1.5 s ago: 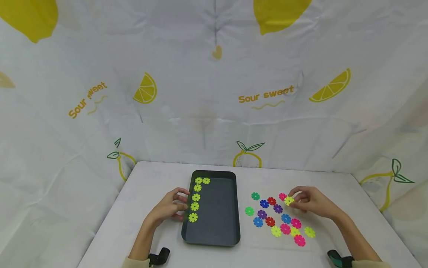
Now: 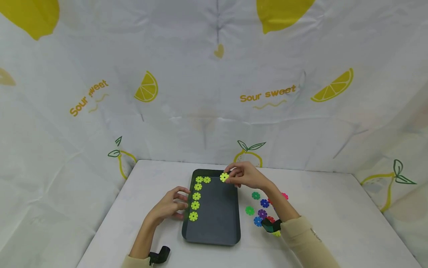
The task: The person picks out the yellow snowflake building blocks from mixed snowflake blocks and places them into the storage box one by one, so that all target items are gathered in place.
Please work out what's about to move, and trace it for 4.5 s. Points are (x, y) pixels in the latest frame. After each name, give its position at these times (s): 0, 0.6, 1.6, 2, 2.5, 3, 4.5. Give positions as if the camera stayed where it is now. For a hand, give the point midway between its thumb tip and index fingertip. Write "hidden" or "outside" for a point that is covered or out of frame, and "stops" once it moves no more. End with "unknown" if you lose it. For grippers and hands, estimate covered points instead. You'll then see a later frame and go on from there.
yellow snowflake block: (224, 177) (209, 176) (207, 185) stops
right hand: (231, 179) (215, 177) (213, 186) (213, 187) (213, 183) (221, 178) (270, 204)

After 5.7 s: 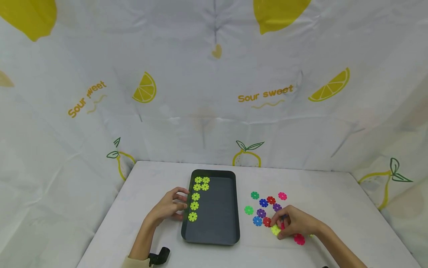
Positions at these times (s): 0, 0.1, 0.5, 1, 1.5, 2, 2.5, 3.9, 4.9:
yellow snowflake block: (276, 230) (276, 230) (276, 229) (275, 229) (275, 229) (275, 229) (262, 210) (205, 183) (204, 193)
right hand: (279, 233) (279, 233) (281, 231) (280, 231) (280, 231) (280, 231) (267, 213) (210, 186) (209, 194)

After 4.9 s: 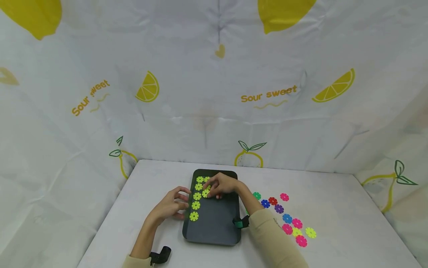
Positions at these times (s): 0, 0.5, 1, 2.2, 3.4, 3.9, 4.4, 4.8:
right hand: (210, 194) (210, 195) (211, 193) (248, 183) (305, 219) (315, 231) stops

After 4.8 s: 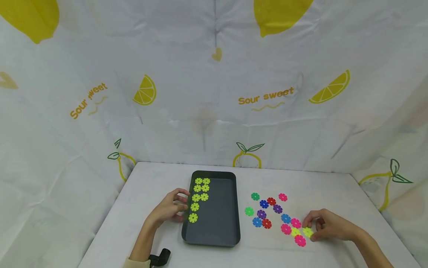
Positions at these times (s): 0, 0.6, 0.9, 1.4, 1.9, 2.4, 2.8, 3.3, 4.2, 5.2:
yellow snowflake block: (308, 232) (307, 232) (307, 232) (308, 233) (309, 232) (310, 228) (310, 225) (309, 223) (267, 190) (219, 185)
right hand: (313, 234) (313, 233) (313, 233) (314, 234) (314, 234) (316, 230) (316, 227) (316, 223) (271, 191) (223, 188)

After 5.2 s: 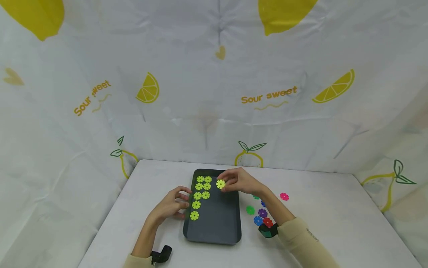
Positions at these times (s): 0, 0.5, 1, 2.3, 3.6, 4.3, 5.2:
yellow snowflake block: (221, 184) (208, 191) (202, 194) (205, 202) stops
right hand: (225, 187) (212, 192) (207, 196) (210, 205) (233, 192) (272, 205) (303, 230)

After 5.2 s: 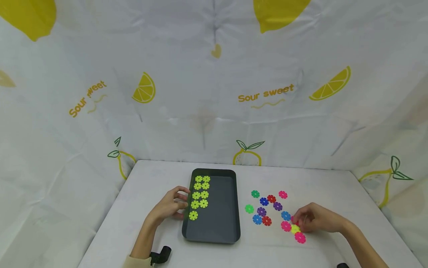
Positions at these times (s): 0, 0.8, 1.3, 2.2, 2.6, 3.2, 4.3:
yellow snowflake block: (295, 229) (295, 231) (295, 231) (296, 231) (296, 232) (285, 222) (240, 195)
right hand: (302, 228) (300, 232) (300, 233) (302, 233) (304, 232) (289, 222) (245, 195)

